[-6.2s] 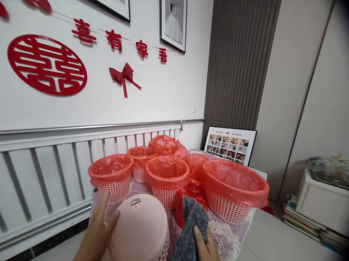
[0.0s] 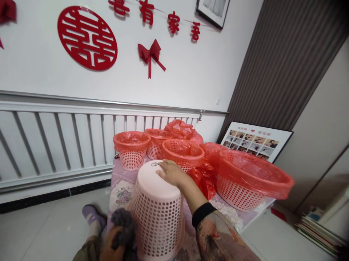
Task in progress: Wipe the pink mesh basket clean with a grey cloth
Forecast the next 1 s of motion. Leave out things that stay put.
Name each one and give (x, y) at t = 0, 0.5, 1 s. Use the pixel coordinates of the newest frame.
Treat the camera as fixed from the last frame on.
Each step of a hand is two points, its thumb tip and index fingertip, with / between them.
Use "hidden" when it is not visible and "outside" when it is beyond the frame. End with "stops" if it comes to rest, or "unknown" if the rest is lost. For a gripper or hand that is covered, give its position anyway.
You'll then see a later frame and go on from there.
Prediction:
pink mesh basket: (158, 209) (161, 209) (165, 204)
grey cloth: (123, 228) (129, 213) (142, 204)
left hand: (122, 239)/(125, 227) (128, 221)/(125, 208) (136, 211)/(135, 195)
right hand: (157, 171)/(158, 163) (161, 170)/(161, 162) (167, 169)/(169, 167)

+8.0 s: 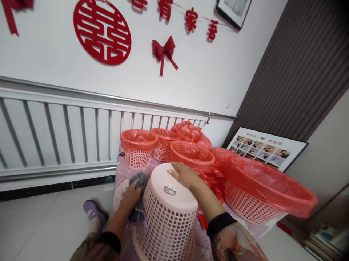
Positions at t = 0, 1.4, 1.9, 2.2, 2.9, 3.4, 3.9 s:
pink mesh basket: (167, 214) (165, 216) (170, 213) (170, 213) (171, 201) (170, 205) (173, 206)
grey cloth: (139, 193) outside (156, 234) (161, 216) (175, 174) (186, 180) (198, 186)
left hand: (141, 186)/(142, 177) outside unknown
right hand: (168, 170)/(168, 163) (168, 170)/(170, 162) (209, 212)/(212, 183) unknown

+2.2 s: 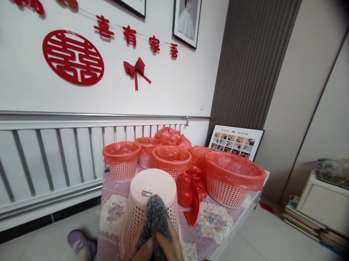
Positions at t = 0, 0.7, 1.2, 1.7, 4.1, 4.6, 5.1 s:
pink mesh basket: (150, 212) (152, 203) (148, 205) (149, 206) hidden (154, 210) (148, 210)
grey cloth: (145, 220) (151, 177) (162, 180) (172, 182) (135, 192) (171, 176) (168, 201)

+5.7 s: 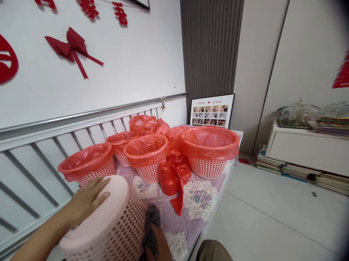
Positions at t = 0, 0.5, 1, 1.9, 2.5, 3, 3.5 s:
pink mesh basket: (106, 226) (93, 227) (94, 231) (99, 234) (102, 232) (97, 234) (103, 235)
grey cloth: (151, 228) (133, 208) (117, 214) (141, 232) (147, 217) (129, 201) (146, 214)
left hand: (108, 191)/(108, 178) (100, 196)/(106, 180) (101, 197)/(106, 180) (102, 185)/(98, 177) (105, 188)/(108, 176) (106, 190)/(110, 176) (107, 191)/(111, 176)
right hand: (147, 245)/(149, 224) (131, 214)/(133, 199) (111, 232)/(122, 205) (137, 230)/(140, 212) (144, 217)/(143, 205) (128, 199)/(128, 185) (143, 211)/(140, 204)

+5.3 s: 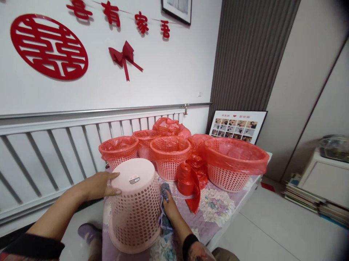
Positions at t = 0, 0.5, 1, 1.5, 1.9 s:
grey cloth: (165, 204) (162, 212) (154, 237) (158, 225) (162, 216)
left hand: (122, 191)/(120, 172) (126, 193)/(125, 171) (140, 191)/(127, 173) (125, 193)/(125, 166) (128, 191)/(124, 171)
right hand: (161, 197)/(162, 188) (158, 208)/(163, 196) (156, 229)/(163, 216) unknown

